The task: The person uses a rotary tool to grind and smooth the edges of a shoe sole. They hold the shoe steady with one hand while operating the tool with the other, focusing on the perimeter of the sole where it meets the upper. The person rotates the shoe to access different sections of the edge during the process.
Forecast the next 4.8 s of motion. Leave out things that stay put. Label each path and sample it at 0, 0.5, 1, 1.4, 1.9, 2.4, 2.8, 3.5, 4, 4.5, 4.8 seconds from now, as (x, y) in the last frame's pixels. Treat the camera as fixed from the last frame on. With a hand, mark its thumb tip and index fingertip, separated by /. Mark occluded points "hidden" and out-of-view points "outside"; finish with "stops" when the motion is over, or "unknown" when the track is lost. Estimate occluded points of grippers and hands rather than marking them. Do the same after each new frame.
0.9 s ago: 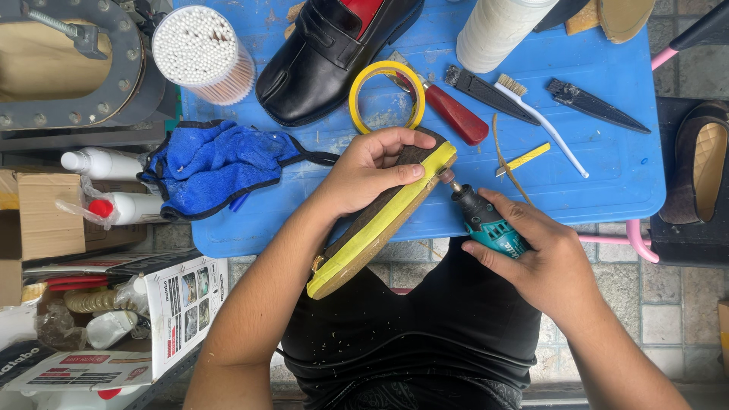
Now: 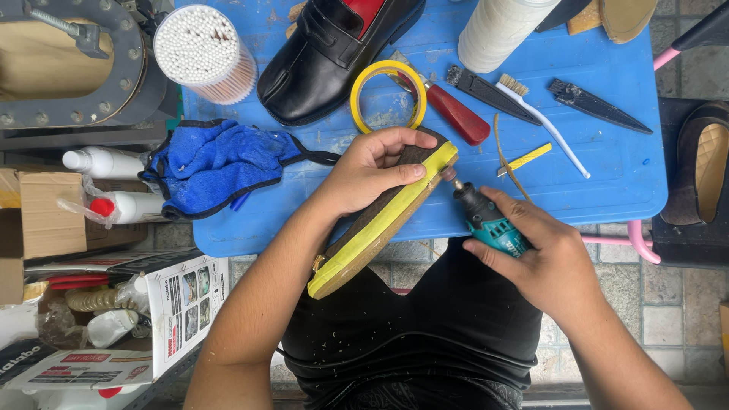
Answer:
brown flat shoe with yellow tape: (382, 214) (390, 214) (457, 183) (479, 171) (510, 173) (504, 176) stops
teal and black rotary tool: (493, 225) (521, 224) (571, 233) (585, 234) (599, 227) (595, 225) (588, 228) stops
left hand: (423, 171)/(433, 144) (416, 211)/(430, 162) (492, 174)/(527, 132) (520, 155)/(545, 121) (550, 162)/(571, 131) (544, 166)/(566, 134) stops
right hand: (467, 254)/(484, 192) (496, 250)/(517, 190) (539, 248)/(573, 193) (555, 250)/(591, 200) (564, 241)/(605, 192) (563, 240)/(600, 190) (557, 244)/(593, 194) stops

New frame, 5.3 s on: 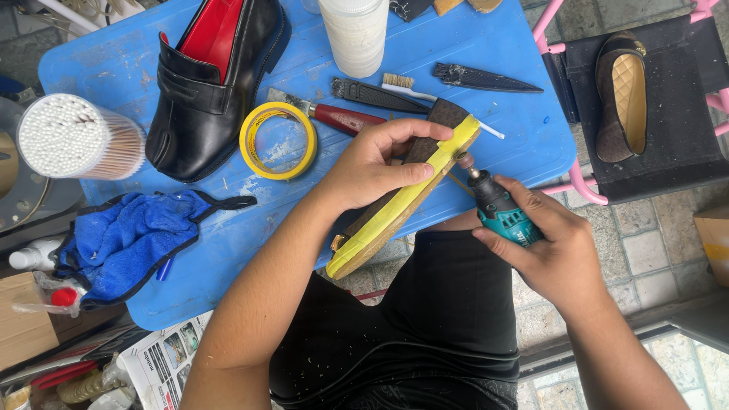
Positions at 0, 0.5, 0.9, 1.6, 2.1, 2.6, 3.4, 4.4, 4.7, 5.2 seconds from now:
teal and black rotary tool: (502, 214) (496, 219) (499, 214) (489, 223) (499, 214) (500, 211) (481, 233) (489, 221) (489, 221) (481, 229)
right hand: (475, 237)/(498, 178) (472, 241)/(493, 183) (471, 239)/(493, 179) (465, 246)/(485, 188) (472, 237)/(494, 178) (473, 233)/(496, 175) (458, 254)/(475, 193) (461, 247)/(482, 188) (461, 247)/(482, 188) (457, 251)/(478, 191)

